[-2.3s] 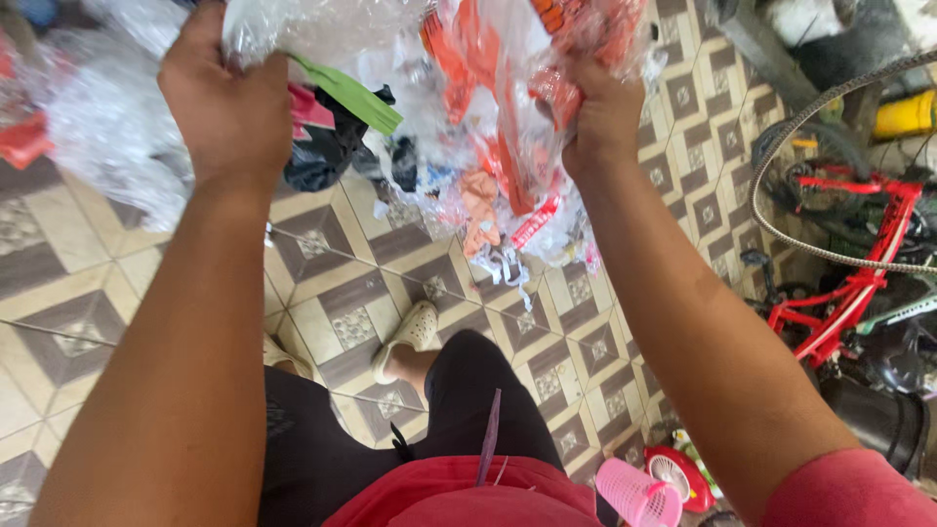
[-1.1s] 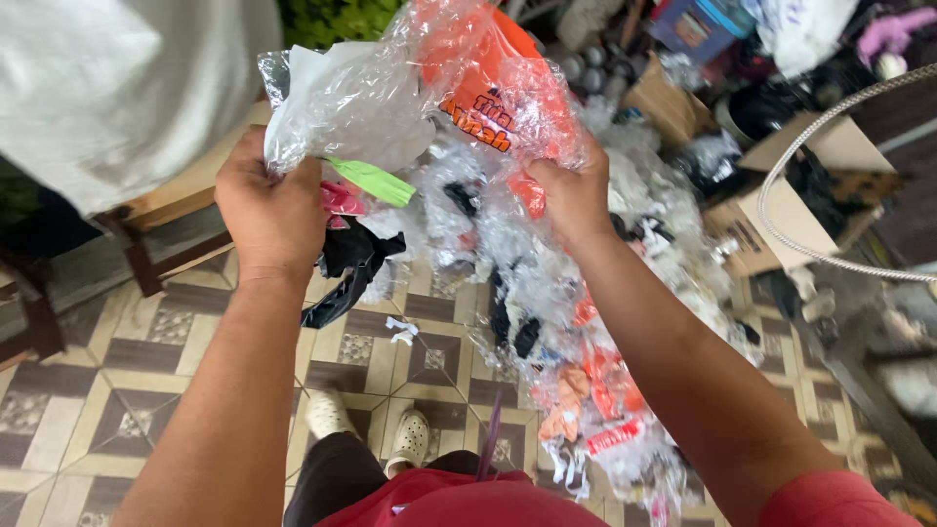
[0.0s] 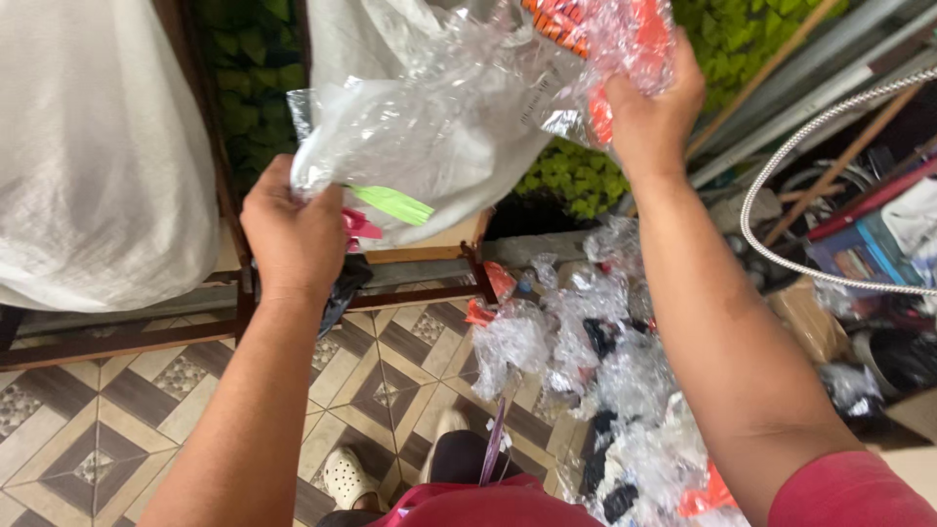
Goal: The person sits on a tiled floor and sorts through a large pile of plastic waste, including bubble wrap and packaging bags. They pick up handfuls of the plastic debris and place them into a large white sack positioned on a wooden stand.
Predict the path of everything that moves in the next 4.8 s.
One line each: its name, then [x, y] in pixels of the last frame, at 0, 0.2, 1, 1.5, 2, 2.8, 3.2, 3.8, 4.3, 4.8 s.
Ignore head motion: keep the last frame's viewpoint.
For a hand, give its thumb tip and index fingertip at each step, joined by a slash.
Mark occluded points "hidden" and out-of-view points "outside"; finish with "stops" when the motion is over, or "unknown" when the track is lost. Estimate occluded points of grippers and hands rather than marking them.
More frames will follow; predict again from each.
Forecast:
orange and clear plastic packaging: [615, 51] outside outside outside outside outside outside outside outside hidden
bunch of clear, green, pink and black plastic scraps: [373, 168] [357, 159] [318, 108] [355, 92] [349, 37] [324, 56] [440, 88] [574, 27] outside hidden
left hand: [331, 184]/[329, 172] [315, 185]/[311, 170] [280, 148]/[277, 133] [313, 131]/[315, 116] [315, 67]/[317, 68] [298, 78]/[303, 77] [402, 181]/[397, 152] [423, 16]/outside [420, 141]/[428, 139] [432, 116]/[444, 84]
right hand: [613, 72]/[640, 28] [585, 15]/outside [452, 78]/[461, 10] [480, 29]/[484, 21] [399, 250]/[391, 183] [379, 255]/[380, 203] [442, 137]/[400, 124] [569, 36]/[559, 17] outside [430, 71]/[423, 54]

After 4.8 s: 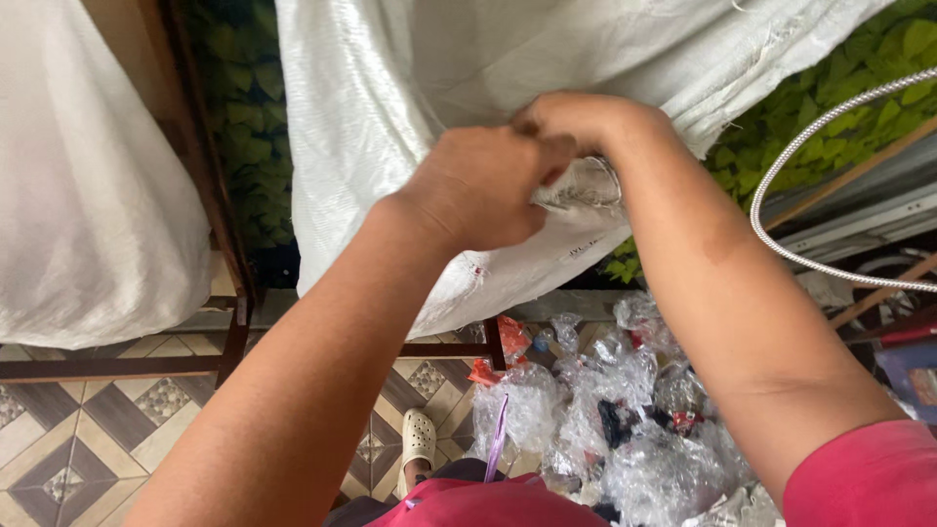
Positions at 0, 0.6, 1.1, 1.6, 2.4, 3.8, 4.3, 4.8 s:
left hand: [527, 214]/[542, 180] [526, 223]/[545, 167] [589, 350]/[612, 319] [700, 476]/[722, 452] outside outside outside outside
right hand: [514, 141]/[505, 120] [625, 192]/[633, 175] [685, 378]/[692, 366] outside outside outside outside outside

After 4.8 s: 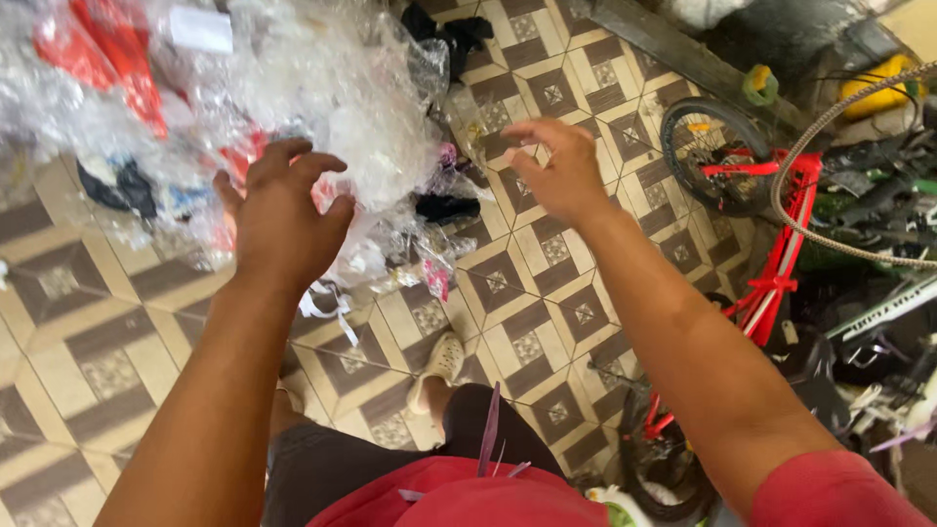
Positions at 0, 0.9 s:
left hand: [350, 205]/[343, 174] [315, 229]/[301, 194]
right hand: [510, 155]/[508, 134] [405, 226]/[395, 186]

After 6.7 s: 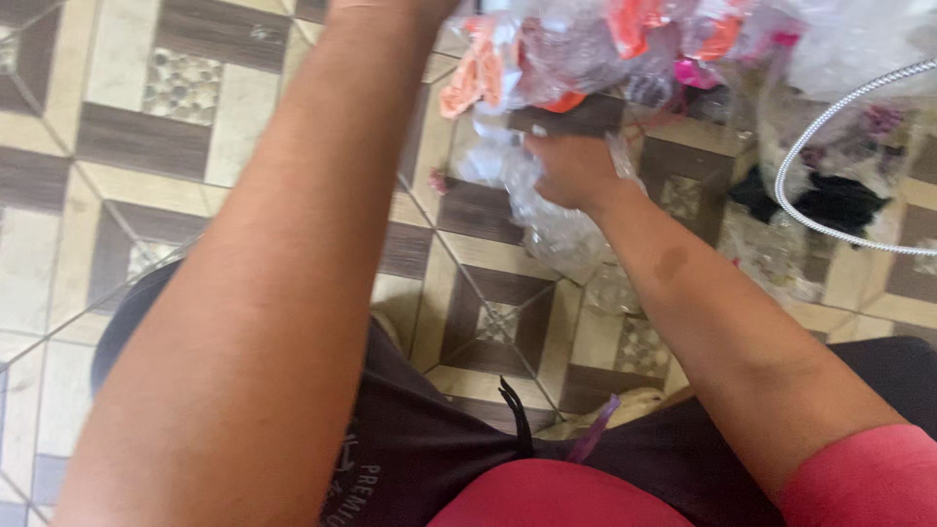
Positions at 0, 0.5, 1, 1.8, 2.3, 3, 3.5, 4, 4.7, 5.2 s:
bundle of bubble wrap and clear plastic: [549, 146] [541, 79] outside outside hidden hidden hidden hidden hidden hidden
right hand: [544, 177]/[532, 152] [588, 57]/[611, 7] outside outside unknown

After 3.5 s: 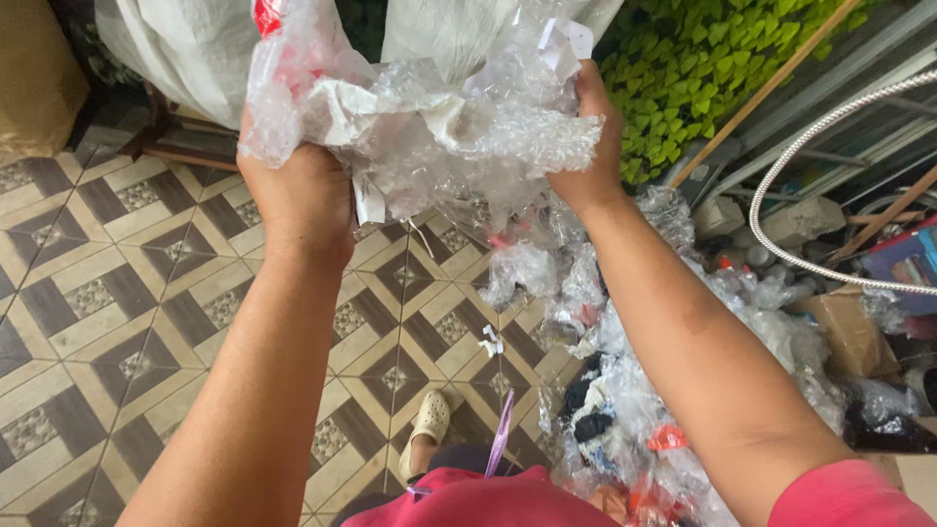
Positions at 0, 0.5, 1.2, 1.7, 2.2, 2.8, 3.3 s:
bundle of bubble wrap and clear plastic: [425, 124] [411, 13] outside outside outside hidden hidden
left hand: [313, 92]/[308, 60] outside outside outside outside outside outside
right hand: [528, 110]/[544, 69] outside outside outside outside outside outside

